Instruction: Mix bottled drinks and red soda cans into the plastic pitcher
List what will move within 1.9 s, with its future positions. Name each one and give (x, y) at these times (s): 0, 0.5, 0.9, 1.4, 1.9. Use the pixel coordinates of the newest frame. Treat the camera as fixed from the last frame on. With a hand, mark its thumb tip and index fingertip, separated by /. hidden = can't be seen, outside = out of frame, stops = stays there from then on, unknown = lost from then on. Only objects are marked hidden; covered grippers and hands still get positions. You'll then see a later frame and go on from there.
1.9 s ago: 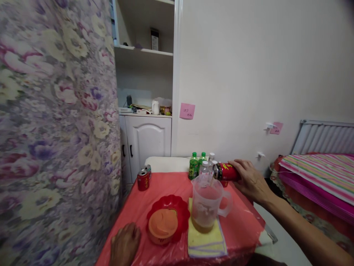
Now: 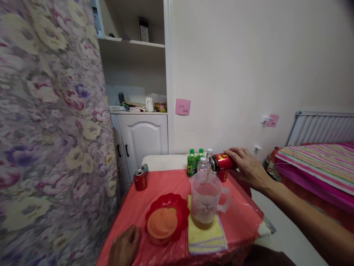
right hand: (234, 165)/(223, 153) (233, 161)/(223, 151) (235, 160)/(223, 149) (234, 158)/(222, 149) (228, 160)/(216, 153)

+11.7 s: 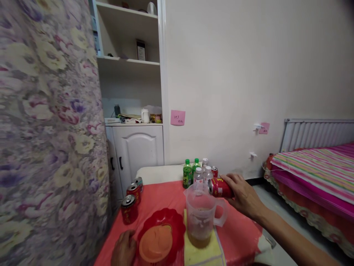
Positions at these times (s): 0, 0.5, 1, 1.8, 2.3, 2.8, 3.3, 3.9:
red soda can: (221, 188) (219, 186) (219, 179) (220, 172) (219, 170) (219, 169) (217, 170) (209, 178)
right hand: (228, 193)/(219, 177) (227, 189)/(216, 174) (226, 182)/(215, 169) (227, 174)/(216, 161) (227, 172)/(216, 160) (226, 170)/(217, 159) (225, 168)/(214, 160) (217, 174)/(204, 168)

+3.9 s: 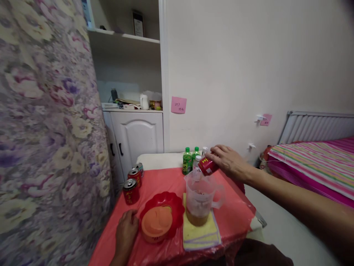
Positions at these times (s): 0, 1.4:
right hand: (217, 161)/(205, 155) (222, 168)/(209, 162)

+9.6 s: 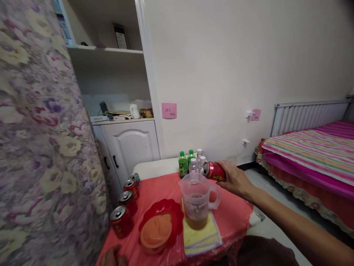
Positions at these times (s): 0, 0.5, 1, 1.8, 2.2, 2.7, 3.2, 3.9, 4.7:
red soda can: (215, 171) (212, 172) (209, 170) (210, 166) (210, 164) (209, 164) (208, 165) (202, 174) (198, 179)
right hand: (221, 180)/(215, 164) (219, 177)/(211, 163) (217, 172)/(208, 162) (216, 166)/(208, 158) (217, 163)/(209, 156) (216, 161)/(208, 155) (216, 162)/(206, 156) (207, 169)/(197, 165) (201, 172)/(192, 169)

